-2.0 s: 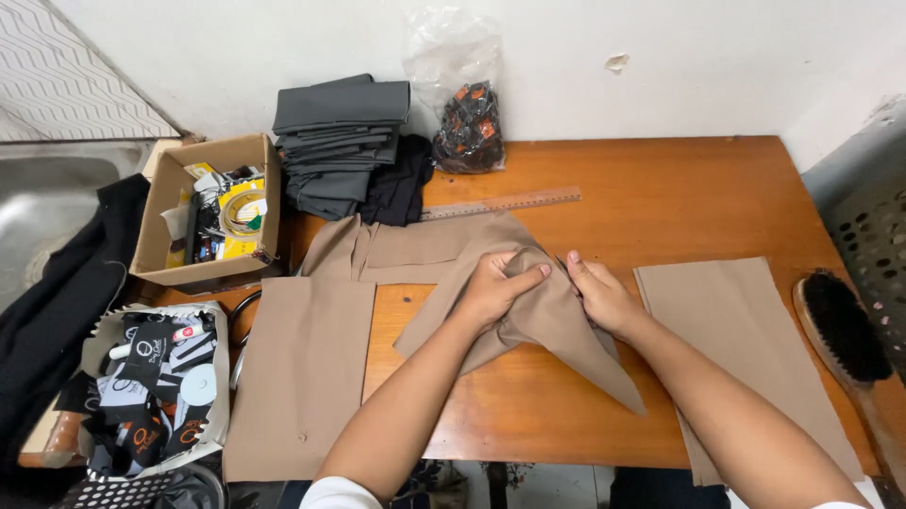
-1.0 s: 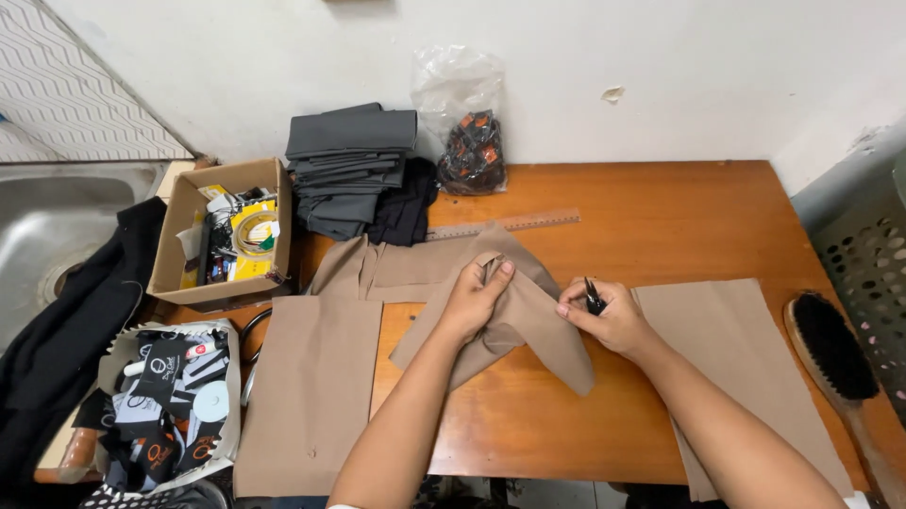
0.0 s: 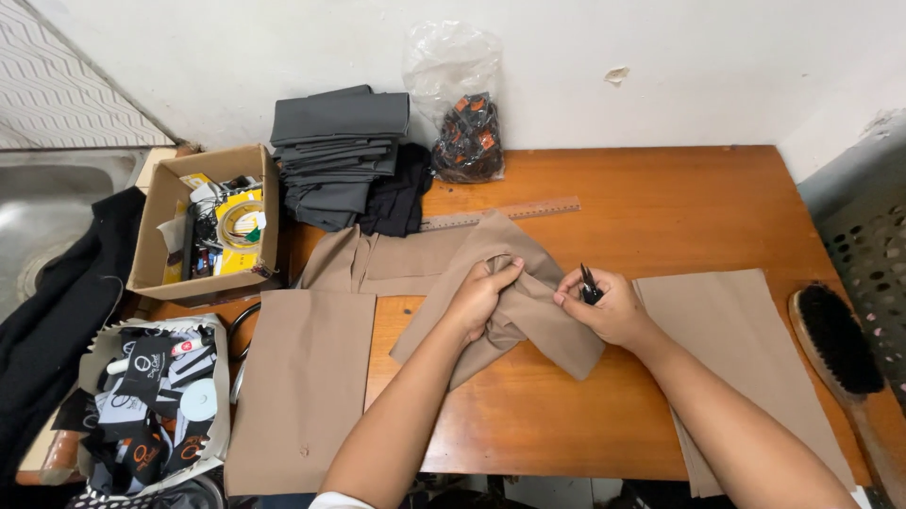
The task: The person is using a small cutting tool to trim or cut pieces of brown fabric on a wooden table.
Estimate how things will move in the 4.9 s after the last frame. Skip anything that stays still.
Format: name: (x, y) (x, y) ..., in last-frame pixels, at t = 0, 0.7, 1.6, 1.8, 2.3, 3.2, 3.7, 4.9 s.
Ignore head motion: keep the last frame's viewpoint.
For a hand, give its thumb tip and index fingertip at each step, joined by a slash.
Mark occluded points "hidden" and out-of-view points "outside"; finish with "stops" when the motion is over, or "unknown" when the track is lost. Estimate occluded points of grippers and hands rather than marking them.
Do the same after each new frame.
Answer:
black thread snips: (589, 284) (589, 283) (586, 281) (588, 279) (590, 288) (572, 294) (569, 293) (563, 288)
left hand: (521, 264)/(527, 269) (539, 298)/(532, 278) (547, 301)/(542, 282) (546, 301)/(542, 284) (551, 291)/(546, 280) (552, 284)/(549, 274) (547, 286)/(544, 278) (553, 290)/(548, 279)
right hand: (557, 301)/(558, 292) (560, 299)/(560, 292) (559, 296)/(557, 289) (563, 292)/(560, 287) (588, 259)/(563, 286) (567, 279)/(567, 312) stops

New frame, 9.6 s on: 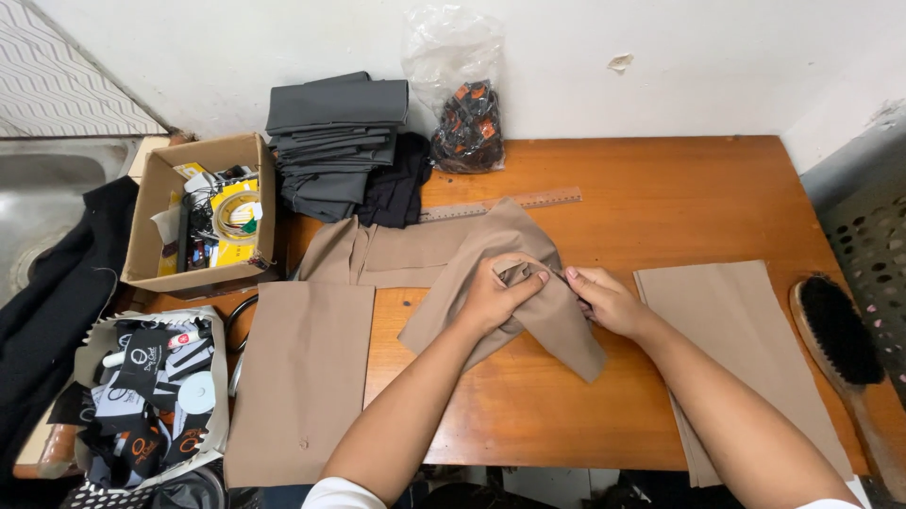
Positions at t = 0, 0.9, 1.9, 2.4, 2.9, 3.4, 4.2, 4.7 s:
right hand: (566, 264)/(571, 298) (562, 266)/(567, 306) (574, 269)/(562, 292) (568, 269)/(572, 303) (563, 269)/(569, 309) (563, 268)/(573, 308) (563, 265)/(572, 306) (567, 267)/(560, 313)

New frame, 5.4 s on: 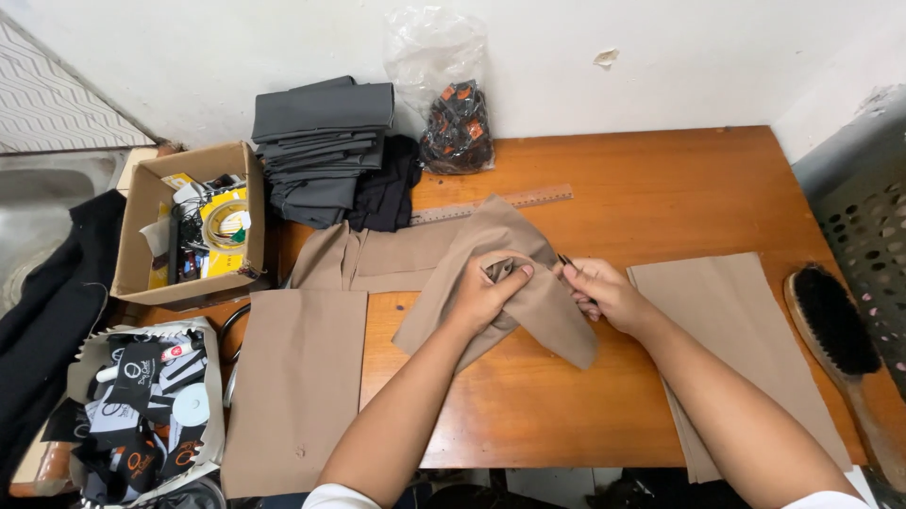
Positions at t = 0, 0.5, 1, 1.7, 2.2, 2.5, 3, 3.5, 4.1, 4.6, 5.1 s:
black thread snips: (569, 264) (583, 268) (583, 268) (592, 257) (572, 282) (561, 278) stops
left hand: (534, 269)/(532, 260) (547, 286)/(524, 261) (548, 290)/(527, 265) (545, 299)/(529, 271) (541, 277)/(516, 261) (544, 283)/(519, 264) (548, 285)/(521, 266) (546, 286)/(522, 265) (545, 288)/(523, 267) (549, 287)/(526, 268) (544, 274)/(533, 262)
right hand: (562, 260)/(564, 290) (550, 285)/(553, 276) (548, 288)/(552, 274) (562, 264)/(560, 263) (570, 257)/(552, 294) (571, 268)/(552, 299) (570, 271)/(542, 293) (567, 270)/(546, 299) (567, 268)/(546, 297) stops

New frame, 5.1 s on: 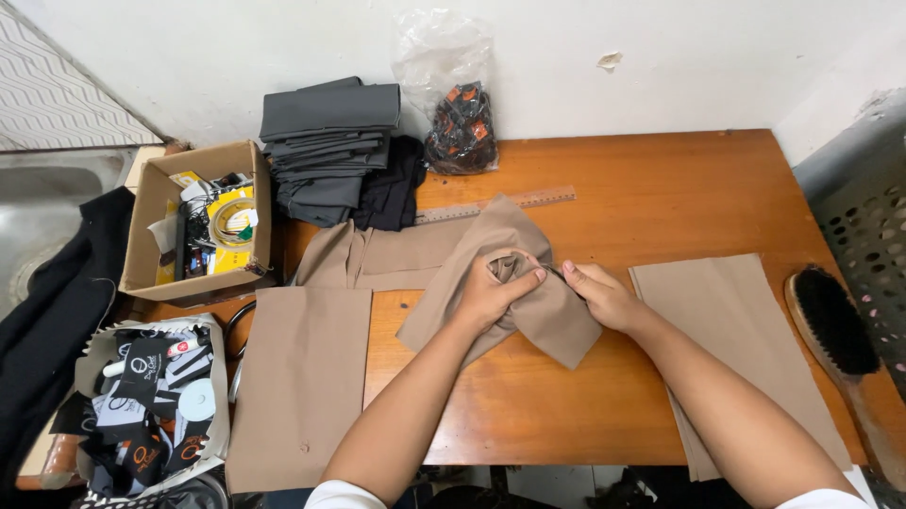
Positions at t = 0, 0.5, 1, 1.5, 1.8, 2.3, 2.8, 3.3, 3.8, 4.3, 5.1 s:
black thread snips: (562, 277) (559, 279) (557, 278) (581, 283) (588, 266) (580, 274) (564, 281) (562, 279) (562, 277) (561, 278) (586, 263)
left hand: (548, 274)/(538, 261) (550, 283)/(543, 273) (552, 284)/(547, 276) (546, 270)/(538, 261) (521, 251)/(519, 249) (554, 283)/(535, 263) (551, 282)/(540, 265) (553, 282)/(544, 268) (554, 277)/(544, 267) (552, 277)/(542, 267) (554, 300)/(546, 283)
right hand: (568, 263)/(545, 299) (567, 267)/(547, 303) (570, 268)/(551, 299) (577, 256)/(559, 289) (559, 285)/(566, 283) (552, 291)/(565, 292) (568, 269)/(559, 302) (563, 266)/(554, 301) (567, 262)/(556, 300) (564, 262)/(566, 301) (560, 270)/(558, 271)

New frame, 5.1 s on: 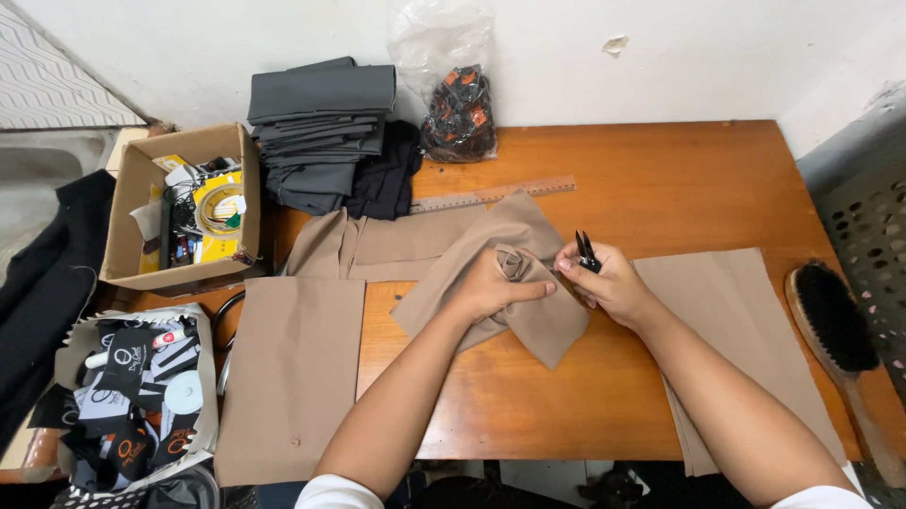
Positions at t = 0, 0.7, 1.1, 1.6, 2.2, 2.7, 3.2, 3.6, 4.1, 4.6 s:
black thread snips: (586, 254) (568, 277) (561, 272) (558, 271) (559, 271) (555, 270) (554, 269) (555, 269) (555, 270) (585, 263)
left hand: (553, 293)/(545, 275) (555, 273)/(548, 266) (551, 275)/(542, 271) (553, 278)/(542, 273) (552, 277)/(544, 272) (550, 275)/(544, 269) (550, 275)/(544, 269) (550, 276)/(544, 271) (551, 277)/(545, 271) (536, 256)/(533, 248)
right hand: (559, 261)/(558, 262) (563, 262)/(547, 288) (561, 257)/(542, 293) (564, 256)/(557, 298) (561, 257)/(553, 294) (565, 257)/(552, 297) (560, 255)/(561, 298) (559, 258)/(550, 299) (559, 258)/(558, 299) (561, 283)/(560, 273)

